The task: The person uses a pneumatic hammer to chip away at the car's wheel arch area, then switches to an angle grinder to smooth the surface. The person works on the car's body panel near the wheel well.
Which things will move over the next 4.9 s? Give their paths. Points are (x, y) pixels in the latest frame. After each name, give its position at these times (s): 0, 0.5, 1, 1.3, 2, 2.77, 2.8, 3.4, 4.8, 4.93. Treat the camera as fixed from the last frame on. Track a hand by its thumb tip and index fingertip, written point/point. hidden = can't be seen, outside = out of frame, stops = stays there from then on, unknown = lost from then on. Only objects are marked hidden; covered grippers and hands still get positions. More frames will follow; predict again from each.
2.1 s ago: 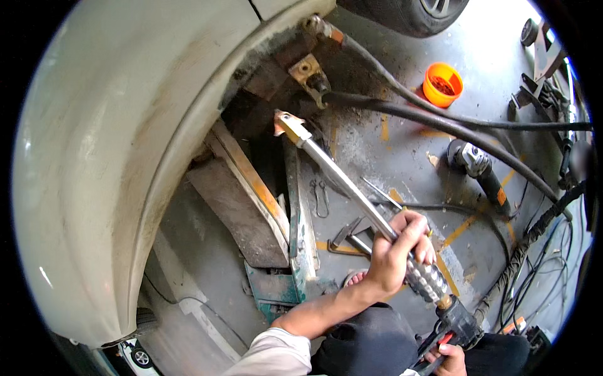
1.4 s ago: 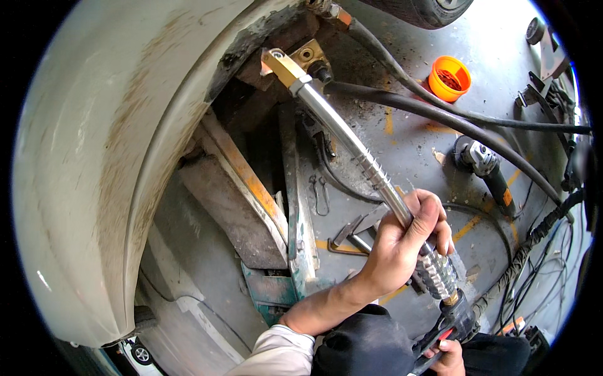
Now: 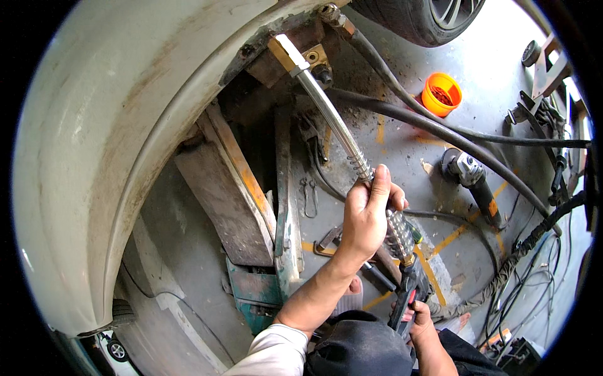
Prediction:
slide-hammer dent puller gun with steel shaft and black grip: (364, 172) (366, 177) (369, 177) (367, 177) (373, 177) (375, 178) (375, 178) (352, 168) (378, 172) (377, 168)
left hand: (381, 168)/(395, 196) (385, 168)/(393, 200) (386, 157)/(388, 196) (385, 157)/(382, 199) (394, 157)/(391, 200) (397, 157)/(399, 197) (396, 159)/(399, 197) (357, 159)/(360, 167) (420, 163)/(408, 177) (404, 146)/(383, 183)
right hand: (415, 303)/(409, 304) (416, 306)/(410, 305) (420, 306)/(414, 304) (421, 308)/(417, 307) (431, 314)/(427, 310) (439, 313)/(433, 308) (438, 313)/(433, 308) (422, 305)/(417, 308) (436, 314)/(430, 308) (435, 314)/(429, 308)

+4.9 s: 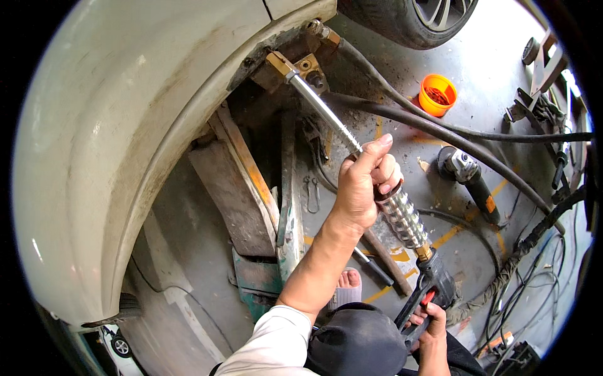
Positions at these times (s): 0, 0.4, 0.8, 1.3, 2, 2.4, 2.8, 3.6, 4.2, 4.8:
slide-hammer dent puller gun with steel shaft and black grip: (367, 164) (369, 164) (372, 164) (370, 163) (367, 160) (372, 168) (371, 173) (373, 182) (371, 171) (374, 171)
left hand: (383, 140)/(366, 174) (376, 143)/(365, 173) (381, 147)/(370, 173) (378, 148)/(368, 172) (380, 142)/(366, 170) (394, 152)/(401, 166) (397, 158)/(402, 165) (391, 162)/(409, 181) (390, 150)/(408, 170) unknown

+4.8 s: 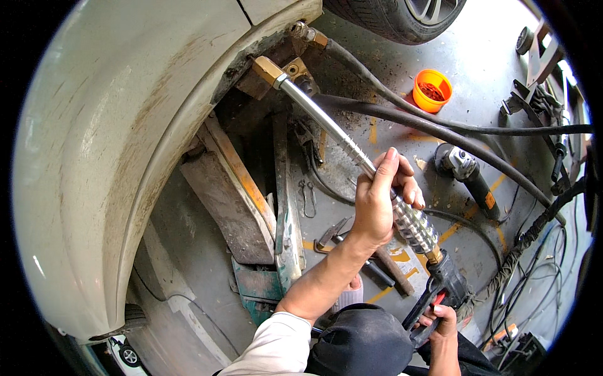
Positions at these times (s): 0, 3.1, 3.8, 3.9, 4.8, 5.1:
slide-hammer dent puller gun with steel shaft and black grip: (369, 171) (381, 173) (380, 175) (380, 174) (374, 176) (371, 177)

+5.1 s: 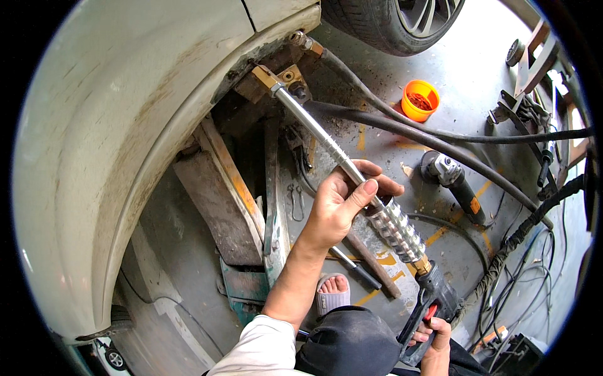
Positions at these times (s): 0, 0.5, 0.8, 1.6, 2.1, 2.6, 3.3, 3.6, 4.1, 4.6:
slide-hammer dent puller gun with steel shaft and black grip: (359, 180) (360, 179) (359, 177) (363, 168) (359, 174) (353, 170) (349, 173) (351, 167) (352, 168) (359, 168)
left hand: (373, 184)/(378, 169) (373, 183)/(378, 168) (373, 181)/(379, 166) (364, 168)/(363, 183) (353, 166)/(365, 178) (356, 140)/(344, 176) (351, 175)/(345, 191) (364, 162)/(348, 189) (355, 155)/(343, 189) unknown
right hand: (434, 321)/(427, 319) (434, 322)/(428, 317) (434, 322)/(428, 318) (429, 325)/(428, 308) (423, 336)/(419, 318) (419, 332)/(414, 315) (400, 323)/(398, 316) (393, 308)/(384, 306) (392, 306)/(385, 301) (392, 305)/(386, 296)

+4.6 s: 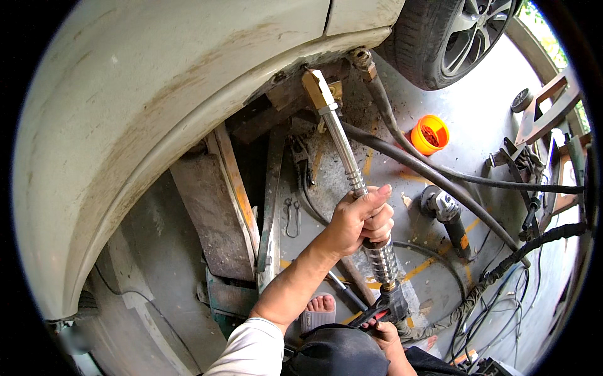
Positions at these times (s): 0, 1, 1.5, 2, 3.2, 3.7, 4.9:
slide-hammer dent puller gun with steel shaft and black grip: (359, 191) (362, 192) (360, 194) (359, 199) (357, 206) (356, 207) (351, 209)
right hand: (377, 327)/(371, 318) (378, 329)/(372, 322) (377, 336)/(372, 330) (377, 337)/(375, 324) (375, 335)/(371, 319) (373, 336)/(369, 323) (371, 336)/(367, 326)

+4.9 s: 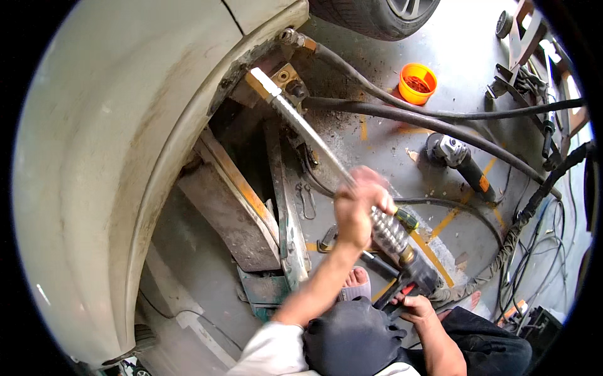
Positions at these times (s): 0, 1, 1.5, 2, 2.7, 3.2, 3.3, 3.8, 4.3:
slide-hammer dent puller gun with steel shaft and black grip: (346, 177) (347, 180) (344, 178) (343, 176) (348, 178) (351, 185) (353, 187) (347, 186) (344, 195)
left hand: (358, 158)/(372, 160) (368, 167)/(371, 197) (357, 161)/(361, 199) (355, 159)/(360, 195) (357, 163)/(367, 198) (355, 161)/(372, 202) (357, 161)/(373, 204) (349, 162)/(369, 203) (353, 176)/(366, 203)
right hand: (406, 303)/(401, 293) (401, 303)/(395, 291) (402, 303)/(395, 291) (403, 302)/(397, 290) (412, 311)/(409, 294) (426, 335)/(428, 318) (427, 340)/(429, 319) (424, 340)/(427, 326) (416, 316)/(409, 313)

